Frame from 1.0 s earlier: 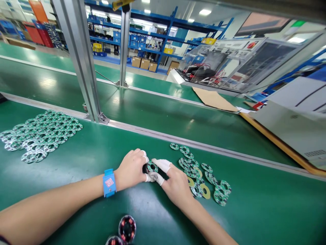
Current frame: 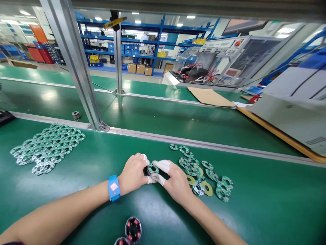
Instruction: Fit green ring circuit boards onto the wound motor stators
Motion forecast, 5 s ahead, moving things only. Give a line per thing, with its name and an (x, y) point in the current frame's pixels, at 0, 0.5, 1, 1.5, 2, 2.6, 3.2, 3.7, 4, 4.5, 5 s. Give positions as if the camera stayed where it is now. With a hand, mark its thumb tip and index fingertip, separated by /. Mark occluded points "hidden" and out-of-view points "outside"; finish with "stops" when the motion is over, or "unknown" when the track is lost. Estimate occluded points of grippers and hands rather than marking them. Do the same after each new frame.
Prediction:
wound motor stator: (150, 171) (150, 173) (149, 171) (154, 169) (158, 165) (142, 167) (148, 168) (132, 120) (116, 120) stops
green ring circuit board: (153, 169) (153, 172) (151, 168) (152, 167) (156, 163) (143, 165) (148, 167) (132, 118) (116, 118) stops
wound motor stator: (133, 229) (133, 229) (133, 229) (133, 229) (133, 229) (133, 229) (133, 229) (135, 225) (151, 170) (148, 167) (150, 167)
left hand: (156, 179)/(148, 171) (156, 177)/(147, 171) (156, 178)/(148, 170) (152, 177)/(148, 181) (150, 180)/(150, 181) (158, 179)/(156, 170) (158, 180)/(155, 171) (136, 125)/(134, 117) (138, 172)/(150, 155) (147, 174)/(153, 169) (144, 172)/(155, 163)
right hand: (155, 174)/(152, 163) (153, 173)/(149, 165) (155, 174)/(149, 161) (158, 175)/(151, 163) (159, 175)/(152, 164) (158, 167)/(157, 169) (162, 167)/(158, 169) (139, 238)/(121, 233) (151, 180)/(149, 168) (154, 176)/(150, 181) (172, 147)/(175, 146)

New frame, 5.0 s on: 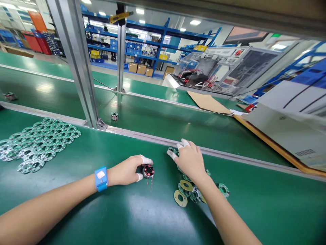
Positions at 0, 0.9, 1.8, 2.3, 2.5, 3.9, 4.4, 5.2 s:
wound motor stator: (148, 170) (148, 171) (147, 172) (148, 172) (147, 172) (149, 172) (143, 145) (116, 119)
green ring circuit board: (173, 151) (151, 159) (150, 169) (151, 170) (150, 170) (150, 170) (143, 142) (116, 116)
wound motor stator: hidden hidden hidden hidden hidden (178, 218) (157, 220) (147, 169)
left hand: (141, 175)/(153, 165) (147, 157)/(146, 162) (151, 182)/(143, 171) (150, 182)/(143, 171) (149, 180)/(143, 171) (140, 172)/(149, 159) (144, 147)/(143, 147) (145, 178)/(155, 160)
right hand: (171, 150)/(174, 148) (159, 161)/(154, 150) (153, 174)/(150, 163) (150, 173)/(149, 163) (149, 174)/(147, 165) (186, 219)/(170, 232) (165, 220)/(151, 223) (149, 172)/(145, 167)

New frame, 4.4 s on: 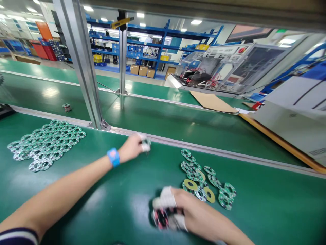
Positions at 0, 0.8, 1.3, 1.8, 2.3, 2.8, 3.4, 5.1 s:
wound motor stator: (146, 144) (50, 101) stops
green ring circuit board: (146, 142) (49, 98) stops
wound motor stator: (161, 217) (146, 164) (148, 162) (139, 157) (141, 162) (142, 163) (146, 164) (144, 166)
green ring circuit board: (185, 153) (185, 153) (185, 153) (165, 156) (161, 155) (151, 165) (151, 164) (148, 166)
left hand: (147, 147)/(146, 147) (148, 177)/(158, 159) (149, 173)/(156, 166) (153, 156)/(156, 158) (157, 179)/(150, 163) (154, 178)/(146, 167) (151, 174)/(146, 167) (157, 178)/(153, 171)
right hand: (169, 218)/(155, 221) (153, 171)/(148, 166) (161, 170)/(155, 164) (168, 155)/(166, 149) (160, 161)/(160, 154) (156, 170)/(152, 160) (152, 170)/(148, 160) (161, 165)/(157, 167)

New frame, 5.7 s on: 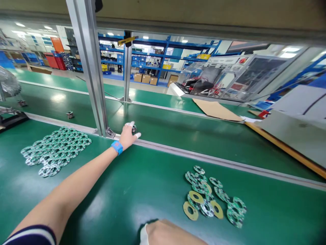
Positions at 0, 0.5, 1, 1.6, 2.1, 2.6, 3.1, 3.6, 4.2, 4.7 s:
wound motor stator: (133, 130) (67, 116) stops
green ring circuit board: (133, 127) (67, 114) stops
wound motor stator: (136, 235) (147, 216) (150, 180) (148, 179) (151, 180) stops
green ring circuit board: (199, 169) (199, 169) (199, 169) (199, 169) (199, 170) (163, 170) (161, 168) (152, 179) stops
left hand: (139, 135)/(135, 125) (144, 173)/(152, 166) (148, 191)/(159, 163) (150, 188)/(155, 180) (147, 198)/(157, 170) (158, 172)/(155, 184) (160, 173)/(155, 178) (154, 192)/(146, 179) (153, 190)/(145, 179) (149, 190)/(148, 180)
right hand: outside (155, 226)/(144, 214) (159, 188)/(157, 180) (154, 197)/(151, 204) (199, 167)/(209, 176) (161, 176)/(157, 163) (163, 173)/(163, 163) (155, 187)/(151, 175) (158, 186)/(154, 175) (153, 185)/(148, 173)

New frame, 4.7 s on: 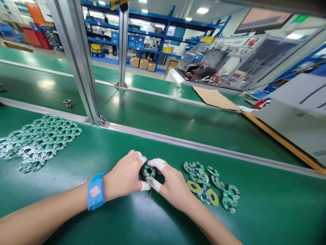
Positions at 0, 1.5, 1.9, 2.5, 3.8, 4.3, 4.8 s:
wound motor stator: (148, 174) (147, 149) (128, 116) (83, 108) stops
green ring circuit board: (149, 171) (148, 147) (128, 113) (82, 105) stops
green ring circuit board: hidden hidden hidden hidden (197, 165) (161, 163) (169, 159)
left hand: (146, 181)/(145, 170) (146, 148)/(146, 144) (132, 125)/(132, 114) (150, 185)/(162, 159) (139, 162)/(155, 152) (160, 161)/(153, 171) (162, 178)/(155, 165)
right hand: (151, 176)/(145, 164) outside unknown

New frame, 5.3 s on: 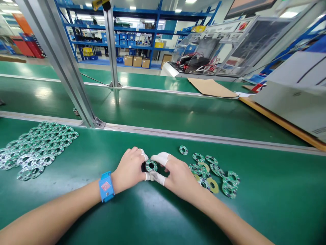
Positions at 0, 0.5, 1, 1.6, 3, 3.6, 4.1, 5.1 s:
wound motor stator: (148, 167) (148, 167) (148, 168) (156, 169) (129, 115) (115, 116) stops
green ring circuit board: (151, 165) (150, 164) (150, 164) (156, 167) (129, 112) (115, 113) stops
green ring circuit board: (183, 150) (183, 150) (183, 150) (183, 150) (183, 150) (183, 150) (183, 150) (158, 158)
left hand: (158, 175)/(146, 166) (157, 177)/(147, 165) (153, 176)/(145, 167) (146, 172)/(148, 175) (135, 117)/(131, 107) (149, 184)/(150, 148) (147, 182)/(151, 169) (150, 155)/(152, 159)
right hand: (153, 172)/(150, 160) (156, 170)/(155, 163) (154, 170)/(151, 158) (156, 173)/(148, 158) outside (161, 170)/(155, 163) (153, 182)/(150, 187) (160, 159)/(160, 157)

